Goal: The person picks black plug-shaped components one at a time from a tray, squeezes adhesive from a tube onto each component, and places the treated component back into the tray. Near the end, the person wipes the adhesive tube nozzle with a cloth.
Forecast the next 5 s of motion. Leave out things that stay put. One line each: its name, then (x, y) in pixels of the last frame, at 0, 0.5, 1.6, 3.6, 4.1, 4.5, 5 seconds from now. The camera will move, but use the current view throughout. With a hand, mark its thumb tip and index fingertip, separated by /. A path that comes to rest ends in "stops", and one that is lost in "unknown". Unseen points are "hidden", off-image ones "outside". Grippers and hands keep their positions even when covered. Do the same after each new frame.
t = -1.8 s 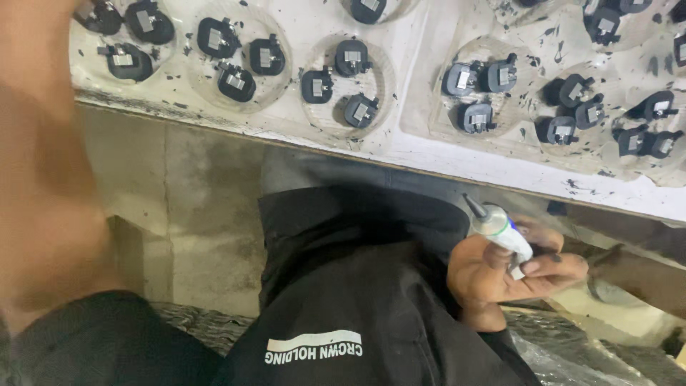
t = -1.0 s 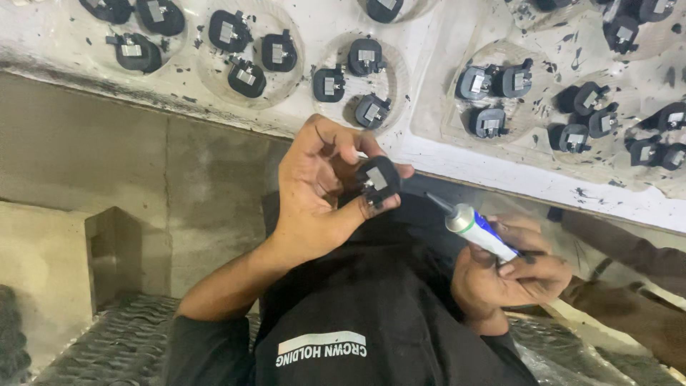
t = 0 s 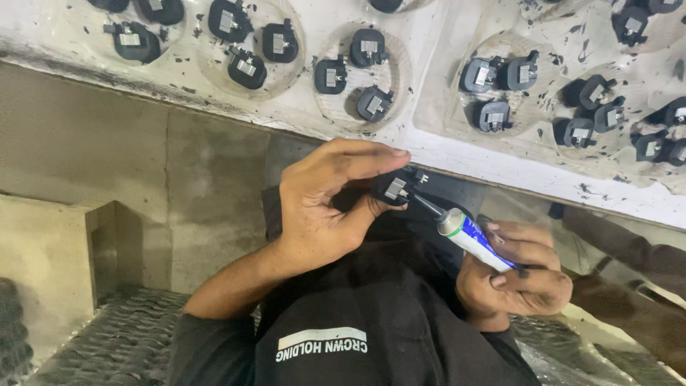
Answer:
white and blue adhesive tube: (468, 236) (465, 235) (482, 234) (494, 214) (501, 218) (539, 208) (491, 215)
black plug-shaped component: (393, 187) (399, 182) (423, 195) hidden hidden hidden hidden
left hand: (396, 192)/(399, 160) (398, 200)/(409, 152) (416, 216)/(433, 171) unknown
right hand: (473, 239)/(507, 271) (468, 249)/(501, 271) (489, 240)/(515, 271) (503, 237)/(525, 255) (502, 231)/(534, 257) (538, 227)/(565, 238) (502, 217)/(546, 242)

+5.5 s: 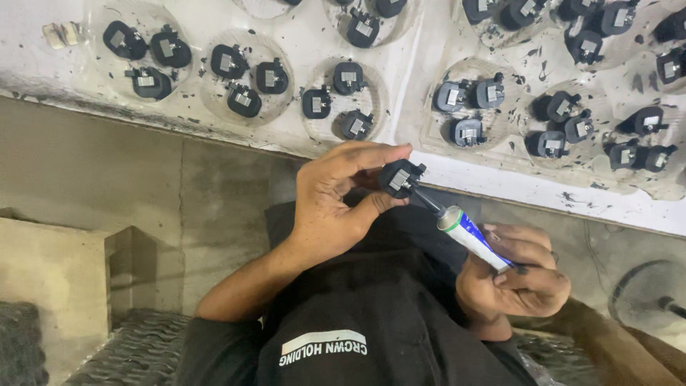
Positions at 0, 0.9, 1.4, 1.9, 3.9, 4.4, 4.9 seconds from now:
white and blue adhesive tube: (467, 235) (463, 237) (479, 237) (477, 236) (488, 217) (504, 198) (455, 227)
black plug-shaped component: (400, 178) (398, 179) (410, 187) (419, 197) hidden hidden hidden
left hand: (399, 195)/(404, 151) (398, 200)/(406, 149) (411, 208)/(416, 170) (405, 214)/(421, 175) unknown
right hand: (479, 234)/(513, 266) (479, 242)/(503, 273) (490, 231)/(523, 272) (489, 233)/(514, 270) (486, 222)/(523, 254) (495, 215)/(530, 232) (461, 235)/(501, 257)

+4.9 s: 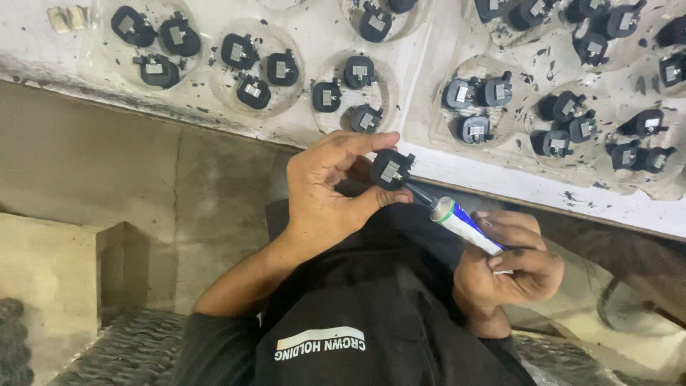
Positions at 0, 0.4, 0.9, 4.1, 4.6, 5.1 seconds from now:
white and blue adhesive tube: (461, 223) (457, 225) (458, 229) (470, 206) (430, 202) (349, 188)
left hand: (402, 188)/(393, 134) (395, 190)/(394, 148) (395, 194)/(404, 148) unknown
right hand: (468, 231)/(507, 253) (469, 223)/(496, 259) (477, 230)/(495, 265) (472, 208)/(504, 232) (432, 208)/(466, 229) (352, 199)/(392, 214)

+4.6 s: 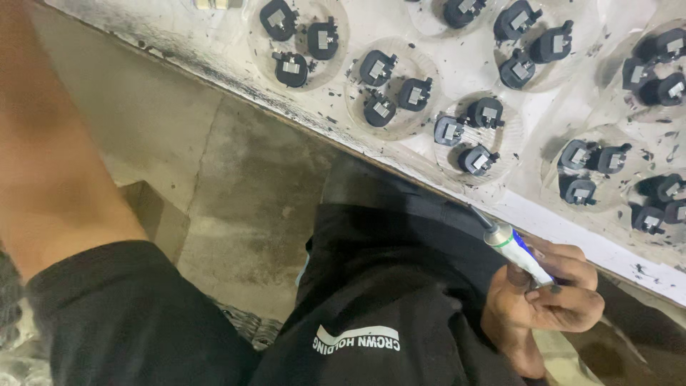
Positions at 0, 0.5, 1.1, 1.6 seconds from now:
white and blue adhesive tube: (514, 250) (463, 230) (368, 152) (360, 174)
stained white cloth: hidden hidden (273, 92) (283, 118)
right hand: (518, 258)/(550, 286) (464, 241)/(509, 268) (373, 160)/(391, 142) (365, 184)/(372, 157)

